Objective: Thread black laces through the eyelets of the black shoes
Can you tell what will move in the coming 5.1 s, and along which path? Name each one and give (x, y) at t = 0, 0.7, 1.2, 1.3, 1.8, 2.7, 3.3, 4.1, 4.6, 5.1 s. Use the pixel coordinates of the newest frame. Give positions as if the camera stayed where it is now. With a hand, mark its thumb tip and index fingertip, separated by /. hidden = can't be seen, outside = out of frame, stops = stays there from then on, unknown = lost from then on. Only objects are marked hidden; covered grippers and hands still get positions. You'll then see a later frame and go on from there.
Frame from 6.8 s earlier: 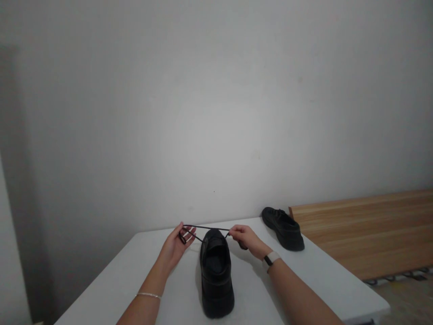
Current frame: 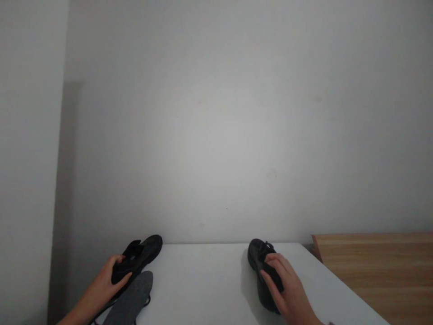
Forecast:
black shoe: (265, 274) (229, 284) (232, 304) stops
black shoelace: (267, 247) (230, 268) (233, 264) (232, 266) (231, 269) (232, 268) (230, 270) (228, 267) stops
left hand: (131, 269)/(124, 261) (226, 264)/(227, 268) (229, 276)/(231, 275) (228, 276)/(231, 273) (230, 277)/(231, 272) (228, 274)/(228, 271) (221, 261)/(220, 266) (219, 260)/(217, 251) (206, 246)/(209, 260) (222, 268)/(219, 270)
right hand: (264, 273)/(263, 267) (221, 301)/(222, 300) (236, 257)/(234, 258) (237, 260)/(235, 260) (233, 285)/(230, 272) (242, 253)/(243, 253) (238, 260)/(239, 264) (237, 258)/(239, 258) (250, 245)/(246, 251) (237, 266)/(239, 267)

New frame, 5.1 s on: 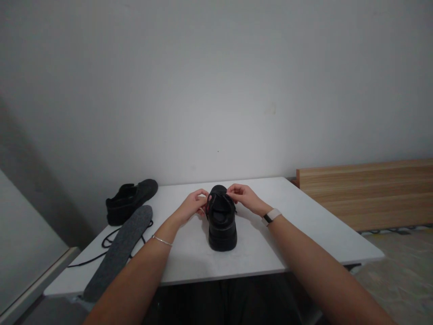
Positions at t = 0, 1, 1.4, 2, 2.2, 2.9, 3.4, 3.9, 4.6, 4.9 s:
left hand: (212, 197)/(210, 199) (208, 191)/(206, 193) (205, 186)/(204, 190) (201, 189)/(202, 184) (197, 189)/(200, 183) (211, 195)/(209, 196) (211, 195)/(211, 194) (212, 193)/(211, 196) (210, 191)/(208, 195) (211, 195)/(209, 194)
right hand: (227, 195)/(228, 196) (236, 180)/(236, 179) (248, 173)/(248, 174) (231, 189)/(231, 189) (227, 193)/(228, 192) (226, 191)/(227, 193) (225, 190)/(227, 191) (227, 193)/(228, 191) (227, 188)/(231, 190) (227, 193)/(230, 189)

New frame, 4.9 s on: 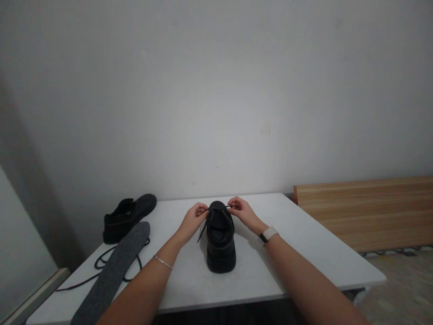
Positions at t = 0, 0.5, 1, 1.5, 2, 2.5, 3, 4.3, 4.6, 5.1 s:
black shoelace: (219, 210) (218, 210) (219, 209) (218, 209) (219, 208) (221, 205) (219, 209) (216, 202) (216, 196) (216, 210)
left hand: (211, 211)/(208, 210) (209, 210)/(207, 213) (203, 204)/(201, 208) (210, 212)/(207, 217) (199, 202)/(200, 207) (185, 195)/(195, 213) (204, 206)/(206, 212) (194, 203)/(192, 200) (182, 193)/(197, 198) (201, 203)/(199, 212)
right hand: (226, 209)/(229, 205) (227, 210)/(230, 212) (233, 201)/(234, 201) (227, 212)/(230, 213) (237, 196)/(236, 201) (249, 187)/(241, 199) (226, 208)/(226, 209) (237, 202)/(236, 199) (250, 189)/(244, 193) (249, 190)/(245, 194)

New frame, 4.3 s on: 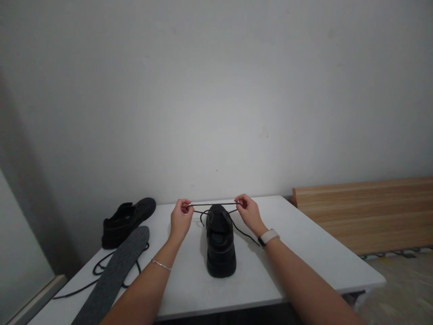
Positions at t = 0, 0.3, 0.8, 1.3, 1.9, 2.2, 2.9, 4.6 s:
black shoelace: (216, 205) (216, 199) (215, 213) (191, 221) (163, 235) (148, 244) (108, 269) (108, 269)
left hand: (194, 207)/(191, 204) (181, 197)/(196, 202) (201, 206)/(198, 216) (185, 186)/(185, 194) (166, 200)/(162, 209) unknown
right hand: (237, 205)/(235, 202) (249, 192)/(244, 196) (248, 193)/(244, 197) (225, 199)/(225, 196) (212, 214)/(198, 203) (221, 235)/(215, 215) (222, 213)/(219, 213) (222, 241)/(225, 241)

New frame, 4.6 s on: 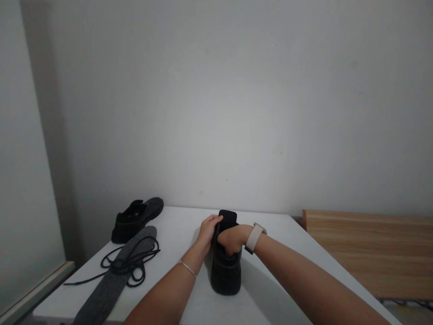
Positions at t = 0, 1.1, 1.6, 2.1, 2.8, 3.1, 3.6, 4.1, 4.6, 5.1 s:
black shoe: (226, 255) (226, 255) (226, 255) (226, 255) (226, 255) (222, 254) (203, 210) (172, 217) stops
gray insole: hidden hidden (226, 229) (148, 246) (141, 272) stops
right hand: (228, 255)/(231, 255) (230, 244)/(220, 226) (228, 211)/(220, 216) (136, 263)/(130, 252) (179, 279)/(179, 248) (222, 280)/(228, 268) (200, 219)/(208, 225) (162, 227)/(167, 225) (184, 224)/(185, 212) (203, 250)/(201, 229)

